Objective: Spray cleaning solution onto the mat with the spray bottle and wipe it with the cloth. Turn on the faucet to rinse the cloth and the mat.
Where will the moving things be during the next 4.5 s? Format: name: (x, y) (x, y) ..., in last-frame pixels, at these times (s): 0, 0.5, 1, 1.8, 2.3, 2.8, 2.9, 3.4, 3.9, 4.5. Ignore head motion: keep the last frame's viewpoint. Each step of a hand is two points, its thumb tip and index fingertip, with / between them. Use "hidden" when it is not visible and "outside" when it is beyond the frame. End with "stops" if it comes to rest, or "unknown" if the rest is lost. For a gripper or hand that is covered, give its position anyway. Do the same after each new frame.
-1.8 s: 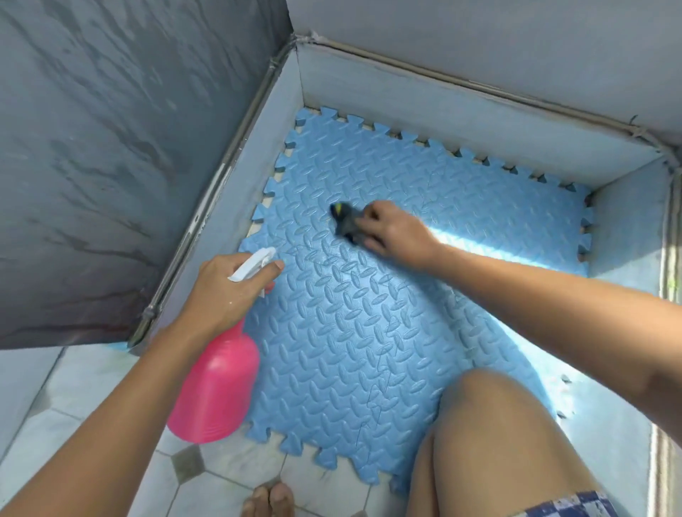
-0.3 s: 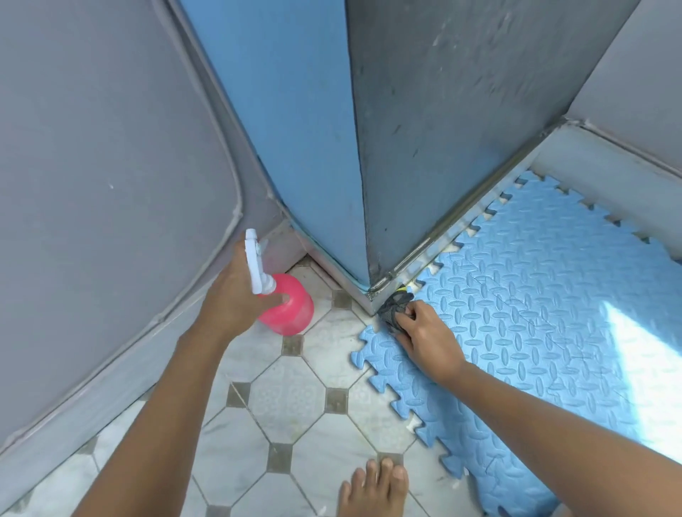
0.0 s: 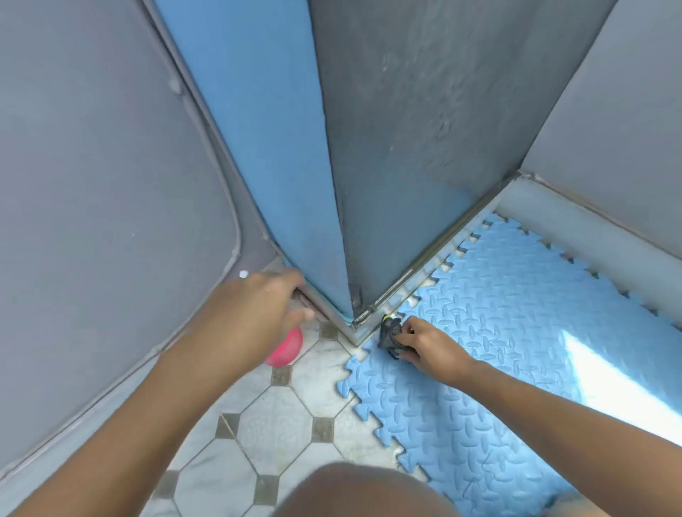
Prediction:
black and yellow cloth: (391, 336) outside outside outside outside outside outside outside (640, 336) (519, 311)
left hand: (313, 311)/(302, 286) outside outside outside outside outside outside outside outside (459, 312)/(459, 289)
right hand: (400, 351)/(397, 344) (674, 112)/outside outside outside outside outside outside outside (628, 321)/(627, 326) (519, 324)/(520, 315)

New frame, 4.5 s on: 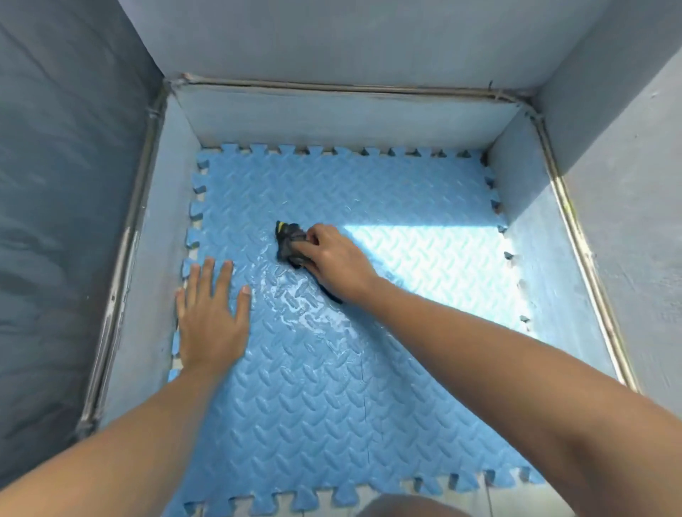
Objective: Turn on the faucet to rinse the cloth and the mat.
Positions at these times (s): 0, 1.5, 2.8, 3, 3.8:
black and yellow cloth: (292, 245) (296, 362) (485, 248) (458, 340) (361, 182)
right hand: (300, 258)/(298, 246) (313, 379)/(313, 367) (481, 254)/(488, 240) (474, 366)/(462, 350) (353, 201)/(361, 192)

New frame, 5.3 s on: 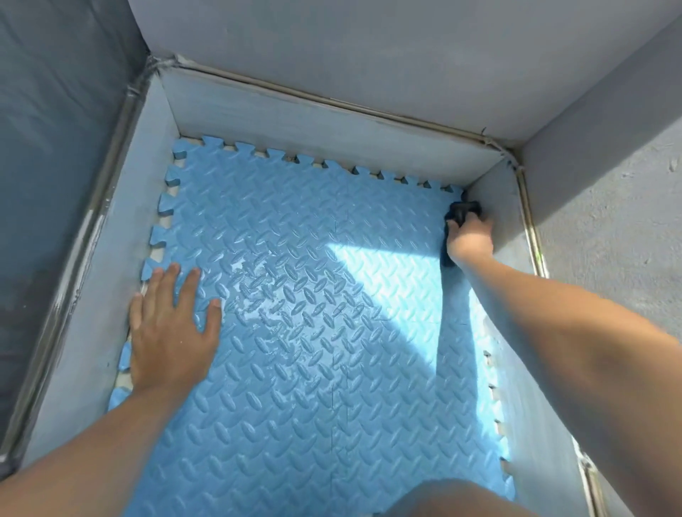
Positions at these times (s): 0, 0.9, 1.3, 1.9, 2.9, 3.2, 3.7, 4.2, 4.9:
black and yellow cloth: (459, 221) (354, 225) (219, 510) (155, 406) (169, 200) (361, 177) (324, 308) (382, 222) (231, 270)
left hand: (210, 302)/(189, 272) (149, 380)/(132, 343) (131, 409)/(122, 363) (62, 421)/(102, 351) (202, 309)/(175, 286) (201, 310)/(172, 284) (202, 309)/(174, 283) (204, 320)/(178, 290) (126, 498)/(105, 464)
right hand: (455, 220)/(468, 222) (352, 240)/(356, 229) (263, 498)/(239, 499) (187, 426)/(174, 413) (187, 226)/(178, 214) (370, 190)/(365, 171) (340, 333)/(333, 319) (382, 231)/(381, 216) (235, 285)/(234, 270)

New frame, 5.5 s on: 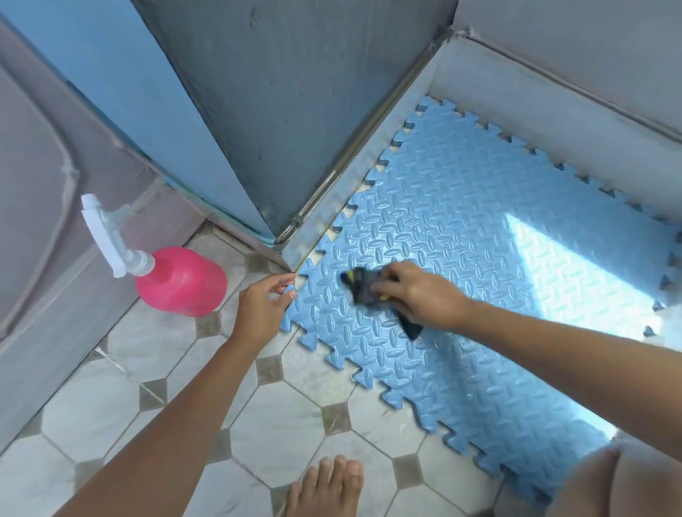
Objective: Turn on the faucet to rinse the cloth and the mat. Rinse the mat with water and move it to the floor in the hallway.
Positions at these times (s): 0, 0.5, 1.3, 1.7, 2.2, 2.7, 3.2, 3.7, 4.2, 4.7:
pink spray bottle: (179, 280) (179, 280) (182, 274) (147, 291) (149, 293) (166, 304) stops
black and yellow cloth: (371, 290) (316, 278) (301, 296) (216, 267) (216, 261) (216, 261) hidden hidden hidden hidden
blue foam puzzle mat: (485, 293) (485, 293) (485, 293) (485, 293) (485, 293) (489, 291) (513, 285) (518, 179) (515, 170) (466, 186)
left hand: (291, 292)/(292, 277) (279, 293)/(289, 278) (221, 278)/(154, 266) (189, 291)/(116, 285) (199, 302)/(176, 321) (321, 297)/(280, 282) (429, 183)/(404, 202) outside outside outside
right hand: (384, 302)/(371, 289) (324, 302)/(321, 292) (315, 315)/(306, 304) (219, 271)/(224, 265) (297, 288)/(267, 273) (405, 240)/(389, 228) outside unknown

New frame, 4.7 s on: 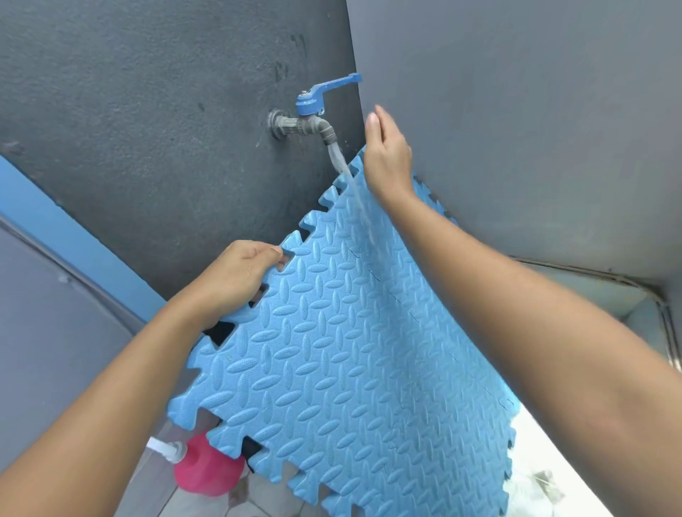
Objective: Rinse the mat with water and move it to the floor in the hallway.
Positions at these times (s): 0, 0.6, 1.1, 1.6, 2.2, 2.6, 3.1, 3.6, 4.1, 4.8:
blue foam puzzle mat: (368, 352) (378, 346) (388, 351) (372, 328) (352, 324) (359, 317) (358, 321) (349, 327) (362, 326) (352, 334)
left hand: (276, 247)/(282, 270) (276, 246)/(288, 253) (274, 219)/(294, 256) (312, 242)/(290, 253) (292, 233)/(272, 239) (294, 233)/(276, 241) (296, 228)/(277, 236) (294, 232)/(277, 236) (297, 232)/(276, 237) (295, 231)/(274, 227)
right hand: (368, 126)/(370, 121) (383, 314)/(417, 299) (271, 347)/(315, 302) (348, 171)/(359, 152) (399, 273)/(417, 258) (351, 367)/(372, 335) (376, 275)/(397, 257) (443, 260)/(459, 266) (338, 279)/(366, 253) (422, 142)/(399, 164)

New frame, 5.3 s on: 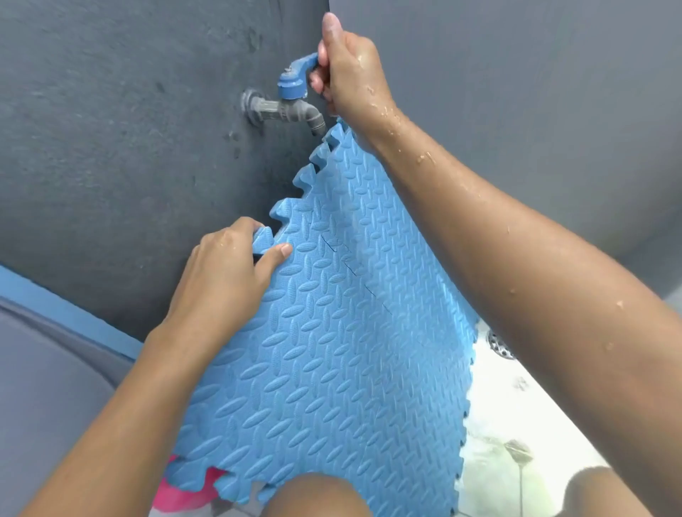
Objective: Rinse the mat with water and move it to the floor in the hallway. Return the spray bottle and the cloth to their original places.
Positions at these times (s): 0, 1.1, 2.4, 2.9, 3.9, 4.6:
blue foam puzzle mat: (346, 341) outside hidden hidden hidden hidden
blue faucet handle: (299, 74) outside hidden hidden hidden hidden

